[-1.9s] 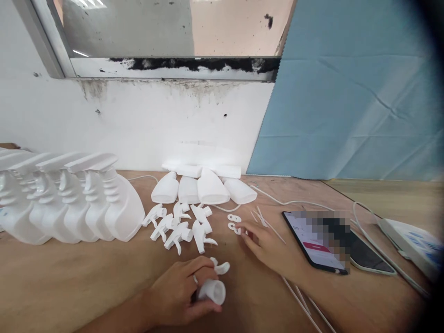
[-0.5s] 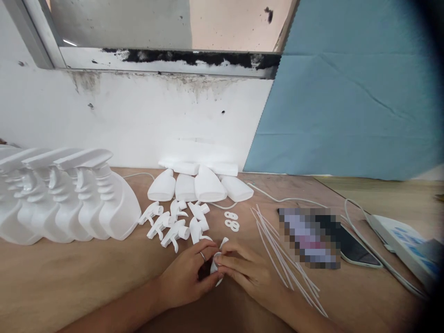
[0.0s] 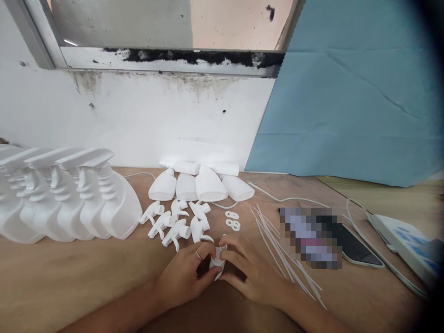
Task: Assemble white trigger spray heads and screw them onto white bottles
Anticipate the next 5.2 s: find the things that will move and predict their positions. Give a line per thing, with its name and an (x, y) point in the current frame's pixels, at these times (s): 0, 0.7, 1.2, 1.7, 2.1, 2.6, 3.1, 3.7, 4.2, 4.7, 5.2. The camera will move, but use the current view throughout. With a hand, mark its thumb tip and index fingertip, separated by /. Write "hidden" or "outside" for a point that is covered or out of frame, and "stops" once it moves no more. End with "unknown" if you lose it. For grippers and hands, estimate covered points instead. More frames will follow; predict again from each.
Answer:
thin translucent dip tube: hidden hidden hidden hidden hidden (287, 257) (276, 197) (279, 224) (290, 230) (286, 230) (262, 244)
left hand: (217, 270)/(219, 258) (219, 280)/(224, 258) (217, 279)/(225, 262) (212, 280)/(223, 258) (210, 279)/(223, 258) (213, 281)/(227, 251) (213, 282)/(228, 251) (214, 283)/(230, 250) (215, 283)/(230, 250) (219, 286)/(230, 249) (220, 286)/(231, 252)
right hand: (224, 272)/(217, 258) (227, 265)/(218, 259) (227, 266)/(218, 259) (261, 220)/(254, 210) (257, 227)/(250, 216) (269, 216)/(262, 217) (242, 229)/(237, 231) (229, 247)/(227, 254) (227, 252)/(226, 260) (222, 251)/(226, 262) (218, 254)/(225, 268)

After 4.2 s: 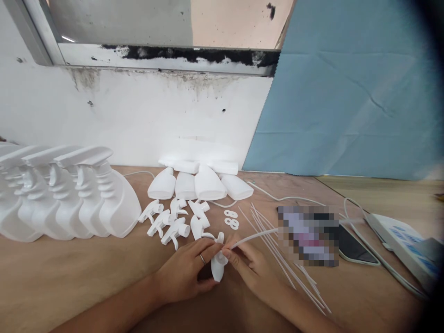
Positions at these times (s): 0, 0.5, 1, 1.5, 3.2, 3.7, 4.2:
white trigger spray head: (218, 262) (218, 261) (217, 262) (216, 256) hidden hidden (414, 154)
white plastic bottle: (179, 166) (179, 166) (179, 166) (179, 166) (204, 207) (190, 250) (193, 258)
thin translucent dip tube: (288, 228) (284, 228) (261, 243) (206, 222) hidden hidden (304, 186)
left hand: (213, 281)/(228, 249) (218, 284)/(229, 247) (219, 284)/(229, 250) (218, 277)/(220, 237) (196, 214)/(191, 191) (172, 265)/(183, 232) (175, 272)/(186, 239)
right hand: (226, 250)/(225, 258) (221, 249)/(224, 260) (217, 252)/(224, 266) (232, 251)/(222, 230) unknown

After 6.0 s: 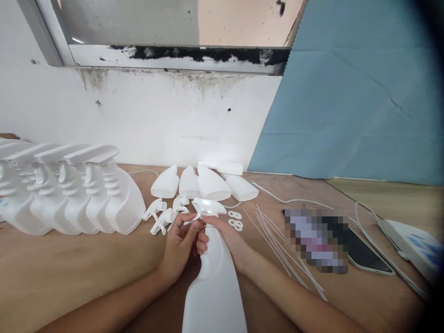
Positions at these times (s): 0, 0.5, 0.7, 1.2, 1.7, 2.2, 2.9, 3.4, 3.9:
right hand: (205, 215)/(205, 234) (215, 213)/(207, 227) (213, 213)/(202, 219) (213, 215)/(195, 227) (213, 218)/(196, 227) (211, 219)/(201, 229) (207, 215)/(203, 236) (210, 214)/(201, 231) (206, 214)/(207, 232)

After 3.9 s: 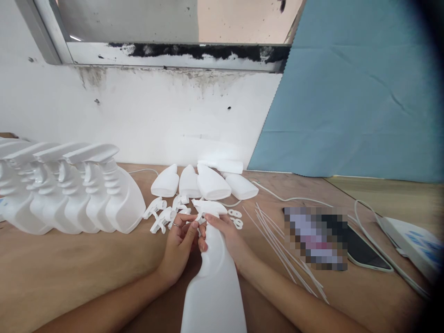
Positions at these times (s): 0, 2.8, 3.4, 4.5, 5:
white trigger spray head: hidden (203, 231) (203, 231) (218, 245) (222, 249)
white plastic bottle: (214, 285) hidden (10, 238) stops
small white ring gasket: hidden (239, 227) (239, 227) (234, 231) (226, 247)
right hand: (206, 212)/(207, 230) (227, 282)/(215, 283) (237, 240)/(228, 229) (239, 238)/(233, 228) (234, 255)/(224, 241)

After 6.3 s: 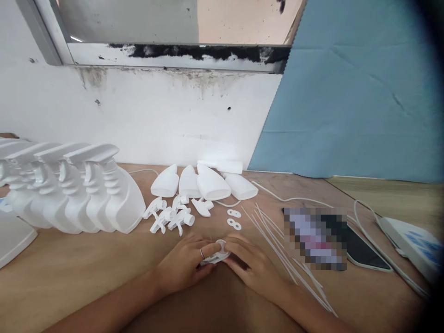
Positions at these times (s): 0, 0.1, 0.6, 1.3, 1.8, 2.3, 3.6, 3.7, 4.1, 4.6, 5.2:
thin translucent dip tube: hidden hidden hidden hidden (264, 262) (241, 242) (310, 244) (307, 241) (268, 207) (231, 200) (207, 213)
left hand: (213, 264)/(224, 253) (213, 265)/(224, 255) (213, 265)/(222, 254) (213, 266)/(223, 240) (207, 267)/(220, 252) (208, 267)/(219, 238) (211, 269)/(226, 255) (211, 270)/(226, 255) (213, 270)/(223, 262) (213, 268)/(220, 262) (208, 227)/(214, 225)
right hand: (228, 258)/(220, 251) (227, 258)/(220, 253) (230, 259)/(219, 246) (262, 226)/(251, 216) (264, 233)/(238, 225) (259, 233)/(244, 233) (248, 247)/(241, 243) (248, 249)/(239, 247) (226, 245)/(224, 250) (222, 244)/(225, 257) (228, 241)/(231, 242)

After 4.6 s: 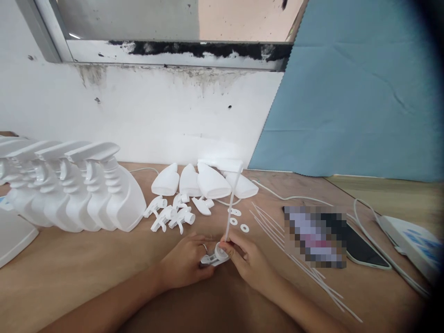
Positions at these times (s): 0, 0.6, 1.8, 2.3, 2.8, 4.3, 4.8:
white trigger spray head: (216, 256) (220, 251) hidden (333, 228) (302, 226) (223, 205) (210, 211)
white plastic bottle: (213, 182) (213, 182) (194, 253) (176, 240) (190, 262) (220, 282) (213, 283)
thin translucent dip tube: (232, 199) (207, 212) hidden (265, 213) (263, 220) hidden hidden
left hand: (213, 267)/(220, 261) (209, 226)/(214, 223) (157, 243)/(168, 231) (145, 228)/(156, 220) (159, 249)/(174, 236) (203, 234)/(202, 229) (201, 215)/(203, 220)
right hand: (223, 243)/(226, 256) (228, 240)/(231, 241) unknown

